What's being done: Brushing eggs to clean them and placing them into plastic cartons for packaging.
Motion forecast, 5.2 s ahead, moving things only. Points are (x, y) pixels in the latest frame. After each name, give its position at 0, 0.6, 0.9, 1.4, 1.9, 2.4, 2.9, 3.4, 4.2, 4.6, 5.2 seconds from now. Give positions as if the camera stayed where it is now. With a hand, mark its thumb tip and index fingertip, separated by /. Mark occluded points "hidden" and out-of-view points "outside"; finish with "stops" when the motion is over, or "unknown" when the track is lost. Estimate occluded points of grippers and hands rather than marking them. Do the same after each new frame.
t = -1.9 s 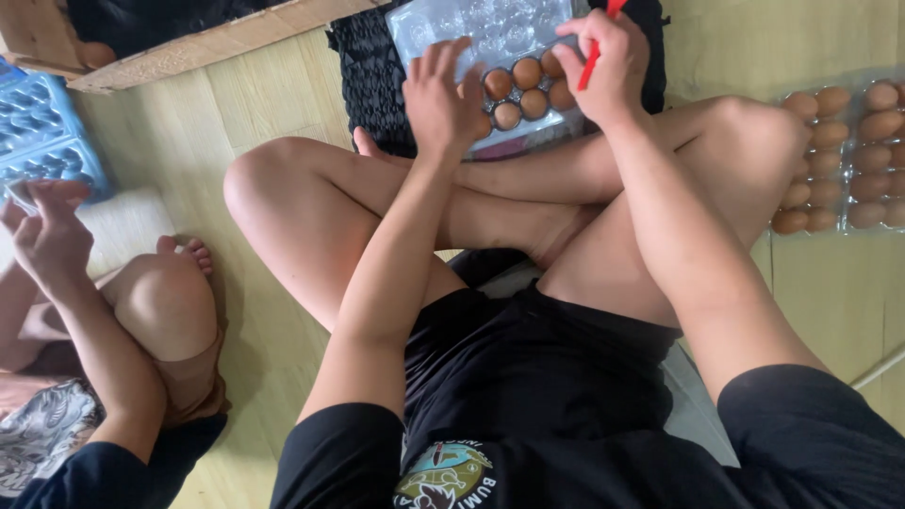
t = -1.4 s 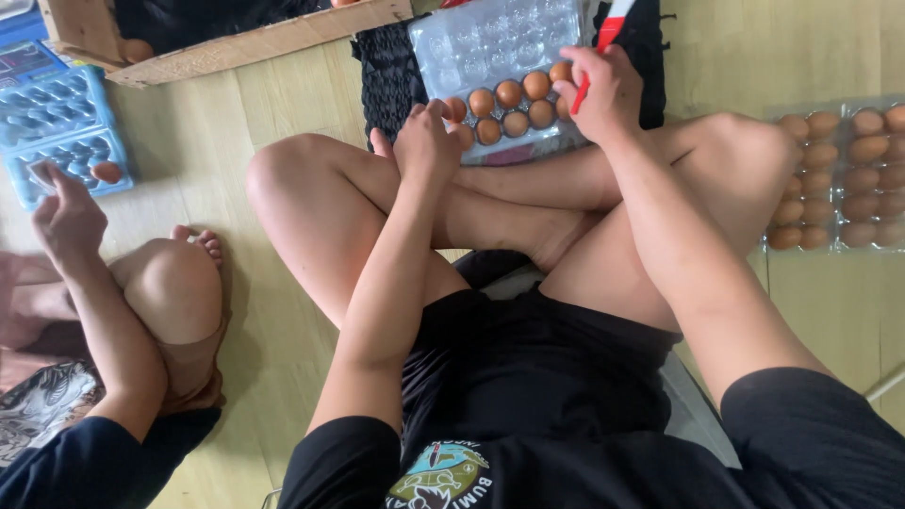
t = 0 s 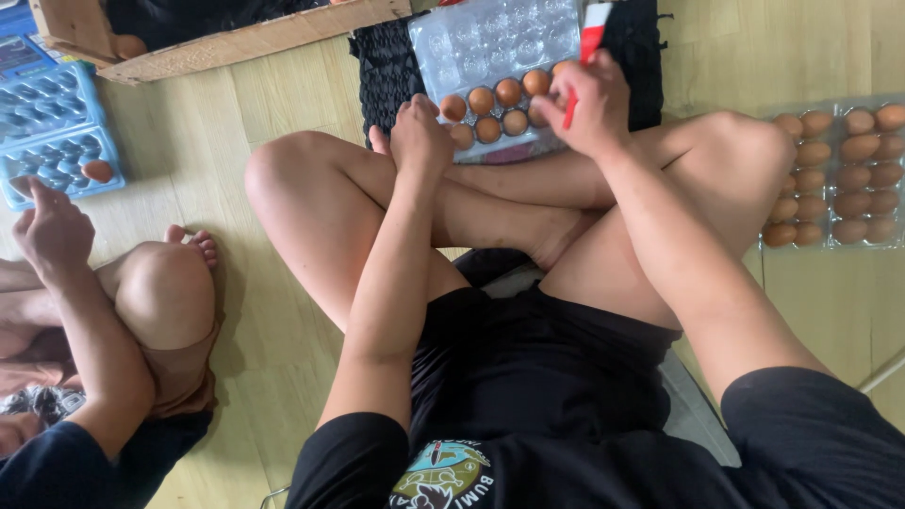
red brush with white bristles: (584, 62) (654, 60) (643, 60) (634, 63) (642, 76) stops
clear plastic carton filled with eggs: (502, 82) (507, 77) (510, 75) (504, 76) (507, 77) (508, 73) (510, 77) (505, 79) (582, 95) (858, 108) outside
left hand: (437, 126)/(432, 113) (515, 129)/(508, 110) (520, 131)/(513, 106) (445, 85)/(435, 103) (442, 88)/(431, 102) (432, 103)/(433, 99) (436, 108)/(443, 104) (441, 105)/(442, 102) (476, 98)/(483, 100) (758, 60)/(762, 60) outside
right hand: (542, 96)/(571, 100) (610, 58)/(615, 64) (600, 67)/(598, 67) (623, 95)/(608, 75) (594, 90)/(591, 59) (589, 81)/(591, 70) (589, 83)/(592, 88) (591, 77)/(595, 83) (705, 115)/(696, 125) outside outside

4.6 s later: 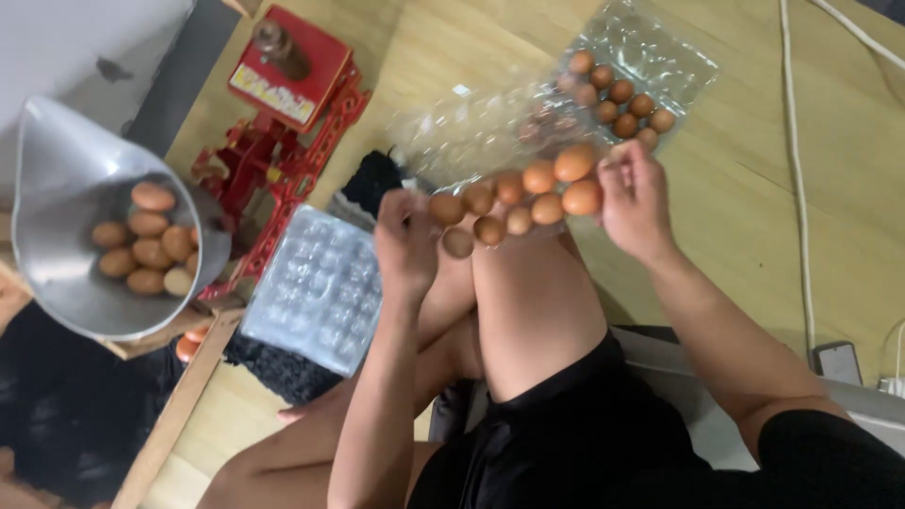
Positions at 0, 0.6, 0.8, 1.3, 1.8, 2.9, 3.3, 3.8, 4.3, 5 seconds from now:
clear plastic carton filled with eggs: (502, 167) (649, 58) (659, 46) (669, 35) (675, 29) hidden hidden hidden hidden (654, 65)
left hand: (417, 205)/(421, 199) (580, 42)/(581, 40) (590, 22)/(596, 18) (605, 10)/(616, 8) outside (528, 137)/(506, 127) (513, 139)/(494, 130) (511, 136)/(492, 130) (512, 142)/(494, 133) (476, 230)/(454, 212)
right hand: (611, 166)/(607, 171) (716, 94)/(714, 93) (717, 90)/(716, 92) (714, 83)/(711, 89) (717, 77)/(711, 82) (677, 156)/(702, 135) (693, 166)/(711, 144) (741, 183)/(746, 174) (707, 194)/(706, 200) (657, 171)/(673, 150)

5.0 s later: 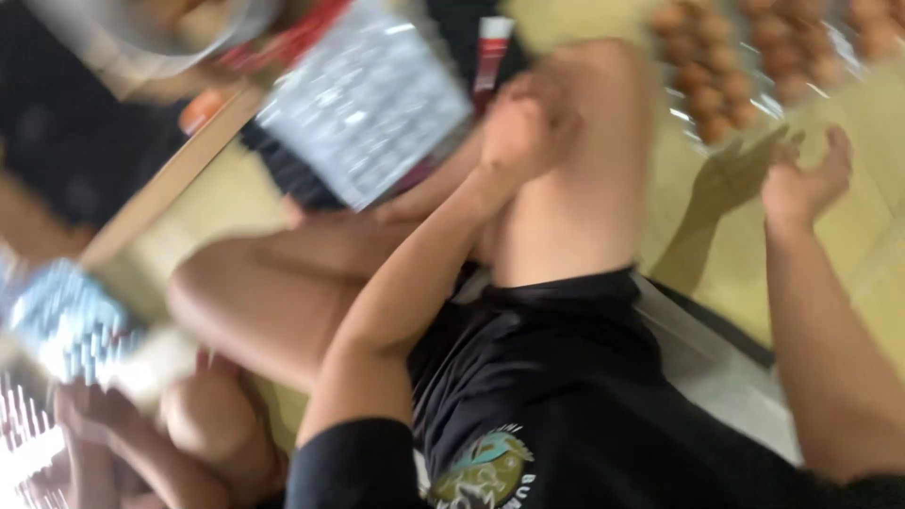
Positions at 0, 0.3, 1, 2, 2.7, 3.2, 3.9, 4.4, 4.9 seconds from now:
red brush with white bristles: (488, 65) (488, 65) (488, 65) (531, 17) (515, 63) (510, 58) (518, 79) (574, 381) (482, 276)
stack of empty clear plastic cartons: (365, 106) (365, 106) (379, 125) (391, 121) stops
brown egg: hidden hidden hidden hidden hidden outside (311, 212) (347, 211) (379, 210)
left hand: (569, 123)/(555, 91) (343, 180)/(329, 159) (345, 204)/(328, 196) (244, 297)/(173, 290) outside outside (316, 199)/(316, 194) (353, 203)/(356, 202) (400, 203)/(389, 180)
right hand: (790, 151)/(828, 133) (606, 98)/(625, 62) (446, 137)/(458, 108) (514, 42)/(512, 35) (505, 77)/(508, 77) (491, 79)/(505, 72) (491, 121)/(502, 109) (583, 422)/(592, 410) (487, 304)/(503, 300)

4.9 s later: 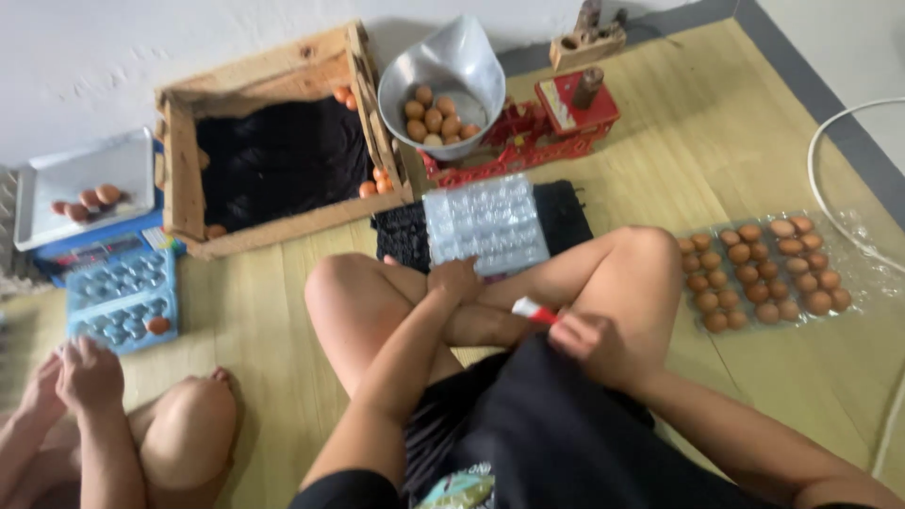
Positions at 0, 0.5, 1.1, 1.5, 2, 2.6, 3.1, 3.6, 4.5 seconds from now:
red brush with white bristles: (549, 318) (555, 219) (529, 235) (530, 234) (524, 235) (522, 237) (519, 239) (520, 237) (526, 233)
brown egg: (458, 276) (467, 264) (481, 245) stops
left hand: (480, 273)/(472, 260) (483, 261)/(475, 261) (481, 227)/(486, 244) (478, 234)/(490, 259) (477, 233)/(489, 252) (476, 232)/(489, 247) (478, 230)/(491, 253) (481, 227)/(490, 247) (485, 234)/(483, 236)
right hand: (555, 329)/(565, 335) (558, 230)/(565, 220) (533, 235)/(536, 233) (545, 221)/(536, 231) (540, 224)/(529, 230) (538, 224)/(527, 231) (536, 226)/(525, 233) (538, 224)/(527, 229) (544, 224)/(533, 228)

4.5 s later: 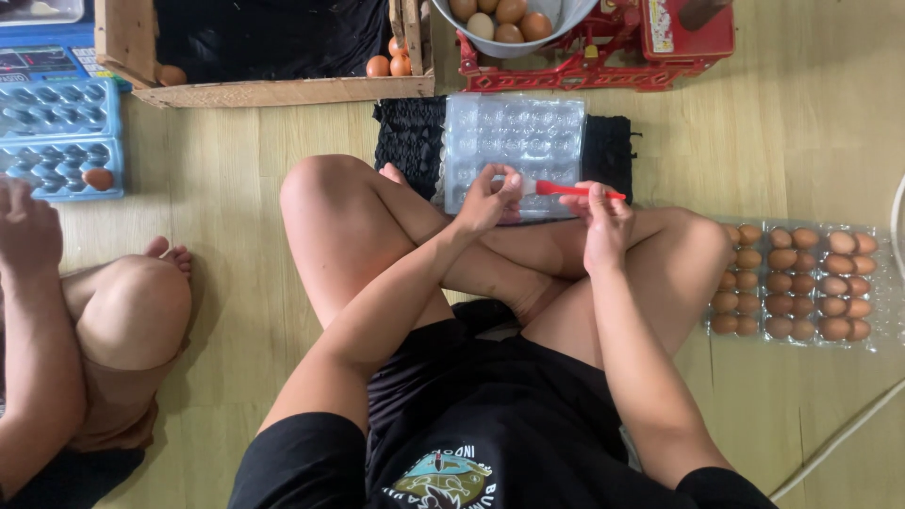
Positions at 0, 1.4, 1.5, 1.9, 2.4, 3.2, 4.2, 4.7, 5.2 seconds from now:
brown egg: (505, 189) (509, 191) (513, 191) (513, 193) (516, 186) (520, 192) (516, 197) (524, 189) (458, 157)
left hand: (519, 175)/(515, 174) (520, 209)/(516, 179) (519, 208)/(516, 179) (527, 213)/(521, 183) (537, 207)/(524, 178) (533, 205)/(525, 181) (523, 218)/(526, 190) (525, 207)/(533, 174) (464, 163)/(461, 146)

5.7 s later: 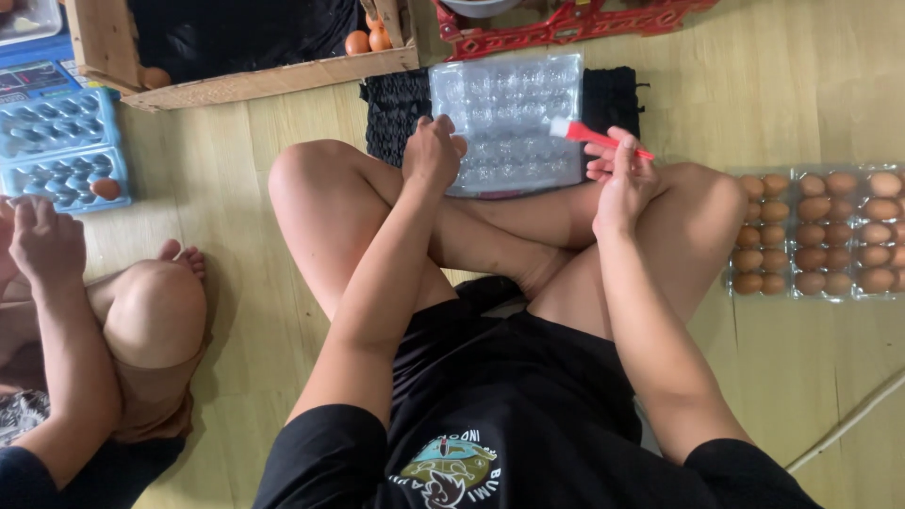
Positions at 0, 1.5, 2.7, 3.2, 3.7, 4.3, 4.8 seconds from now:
red brush with white bristles: (601, 139) (645, 108) (661, 97) (610, 136) (571, 170) (562, 173) (568, 166)
brown egg: hidden hidden outside (482, 183) (507, 177) (504, 177) (500, 181)
left hand: (452, 147)/(447, 139) outside outside (481, 170)/(491, 179) (499, 162)/(520, 168) (499, 154)/(508, 180) (499, 154)/(507, 179)
right hand: (631, 137)/(611, 131) (652, 100)/(634, 95) (685, 94)/(674, 82) (648, 132)/(617, 127) (591, 160)/(573, 160) (584, 167)/(563, 167) (589, 156)/(571, 157)

